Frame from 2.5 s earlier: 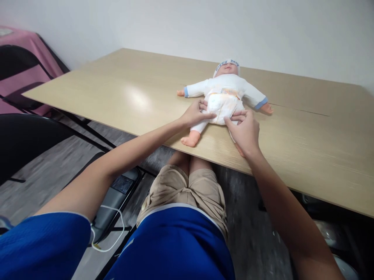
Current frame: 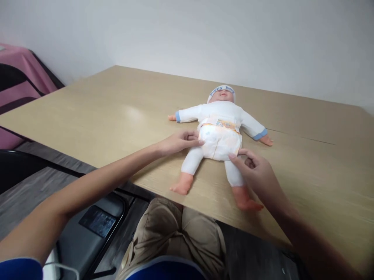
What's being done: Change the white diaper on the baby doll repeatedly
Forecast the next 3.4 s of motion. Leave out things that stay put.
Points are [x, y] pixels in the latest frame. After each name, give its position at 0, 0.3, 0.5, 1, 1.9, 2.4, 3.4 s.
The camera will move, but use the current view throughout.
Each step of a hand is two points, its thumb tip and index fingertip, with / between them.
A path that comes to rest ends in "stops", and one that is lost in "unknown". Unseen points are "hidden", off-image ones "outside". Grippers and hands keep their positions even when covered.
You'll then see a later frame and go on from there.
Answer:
baby doll in white outfit: [220, 126] [220, 126] [220, 126] [229, 134] outside outside outside
white diaper with orange print: [220, 141] [223, 139] [223, 139] [234, 152] outside outside outside
left hand: [206, 143]/[205, 143] [197, 133]/[199, 133] [196, 122]/[196, 112] [200, 123]/[195, 112] outside outside outside
right hand: [229, 153]/[231, 155] [255, 150]/[245, 155] [255, 131]/[257, 127] [252, 130]/[248, 119] [206, 259]/[192, 235] outside/[207, 278] outside/[198, 260]

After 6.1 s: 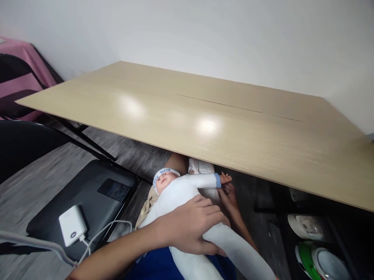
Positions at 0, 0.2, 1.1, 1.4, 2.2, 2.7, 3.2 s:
baby doll in white outfit: [192, 216] [192, 217] [184, 241] [204, 250] [217, 160] [218, 127] [219, 113]
left hand: [226, 251]/[228, 227] [226, 251]/[228, 227] [148, 224]/[149, 212] [159, 225]/[158, 199] [192, 135]/[188, 126] [199, 109]/[192, 106] [194, 100]/[191, 94]

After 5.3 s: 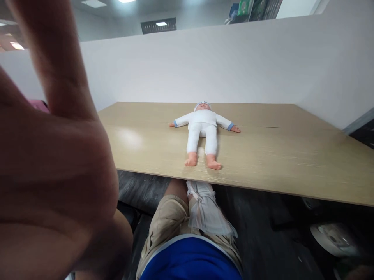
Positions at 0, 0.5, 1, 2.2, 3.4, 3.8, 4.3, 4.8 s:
white diaper with orange print: [206, 209] [206, 209] [206, 209] [211, 231] [202, 215] [200, 217] [195, 219] [195, 219]

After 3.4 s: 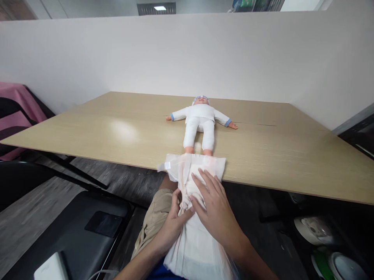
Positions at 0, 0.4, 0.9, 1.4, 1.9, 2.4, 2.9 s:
white diaper with orange print: [196, 208] [195, 210] [189, 212] [189, 212] [192, 214] [193, 203] [193, 180]
left hand: [194, 202]/[181, 183] [189, 201]/[176, 189] [183, 203]/[175, 189] [183, 200]/[178, 188] [188, 202]/[182, 187] [184, 209]/[185, 199] [176, 143]/[186, 134]
right hand: [193, 193]/[191, 176] [213, 176]/[215, 162] [214, 176]/[216, 166] [234, 172]/[232, 171] [203, 176]/[200, 163] [186, 178]/[185, 160] [188, 177]/[185, 162]

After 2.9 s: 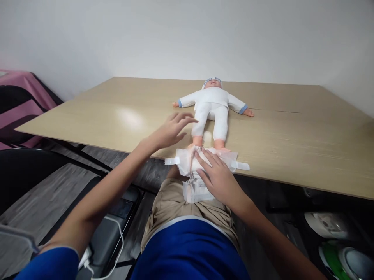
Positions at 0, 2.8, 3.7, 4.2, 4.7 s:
white diaper with orange print: [203, 173] [207, 124] [207, 128] [214, 104] [212, 110]
left hand: [184, 132]/[197, 122] [203, 120]/[211, 110] [195, 136]/[196, 133] [206, 91]/[206, 94] [205, 96]/[198, 105]
right hand: [198, 169]/[194, 153] [226, 119]/[218, 109] [219, 141]/[214, 133] [226, 95]/[224, 100] [223, 96]/[222, 108]

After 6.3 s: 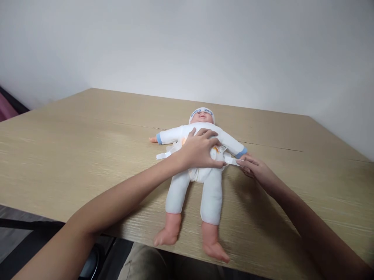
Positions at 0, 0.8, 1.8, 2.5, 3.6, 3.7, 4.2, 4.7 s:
white diaper with orange print: [202, 161] [202, 161] [193, 158] [197, 159] stops
left hand: [224, 164]/[220, 148] [221, 164]/[225, 139] [171, 144]/[162, 151] [188, 131]/[186, 138] [191, 180]/[185, 175] [195, 177]/[184, 173] [193, 172]/[187, 173] [191, 171]/[183, 166]
right hand: [233, 159]/[242, 167] [219, 162]/[213, 147] [183, 147]/[186, 143] [191, 138]/[187, 131] [206, 182]/[208, 187] [204, 180]/[209, 186] [201, 181]/[201, 179] [205, 174]/[213, 169]

